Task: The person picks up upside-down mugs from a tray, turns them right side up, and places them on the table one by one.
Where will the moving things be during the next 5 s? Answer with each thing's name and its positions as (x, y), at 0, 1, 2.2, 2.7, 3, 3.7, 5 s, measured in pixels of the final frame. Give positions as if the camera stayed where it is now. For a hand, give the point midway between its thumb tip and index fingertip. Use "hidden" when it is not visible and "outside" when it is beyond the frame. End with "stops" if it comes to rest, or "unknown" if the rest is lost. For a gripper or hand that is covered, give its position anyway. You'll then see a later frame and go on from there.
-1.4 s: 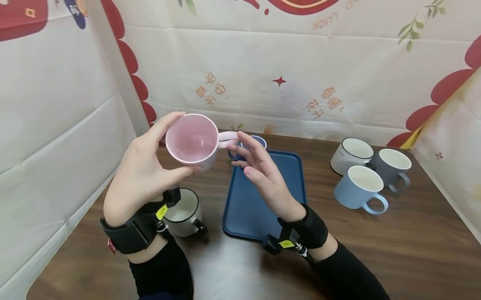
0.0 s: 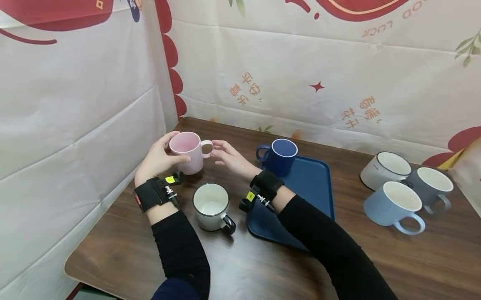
dark blue mug: (281, 157) (281, 157) (281, 157) (285, 156) (288, 157) (304, 153) (279, 162)
left hand: (193, 145) (197, 153) (180, 139) (183, 124) (184, 124) (194, 124) (209, 124)
right hand: (220, 147) (222, 155) (253, 157) (264, 159) (268, 160) (289, 164) (299, 158)

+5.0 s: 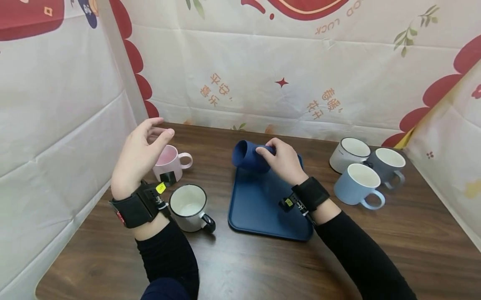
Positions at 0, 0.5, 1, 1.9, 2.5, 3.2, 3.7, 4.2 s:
dark blue mug: (251, 157) (231, 150) (214, 145) (172, 147) (136, 160) (133, 179) (139, 181) (146, 183)
left hand: (176, 124) (183, 127) (201, 133) (176, 143) (143, 153) (137, 160) (132, 152) (133, 150)
right hand: (269, 151) (262, 149) (249, 147) (207, 148) (176, 158) (172, 172) (177, 174) (183, 176)

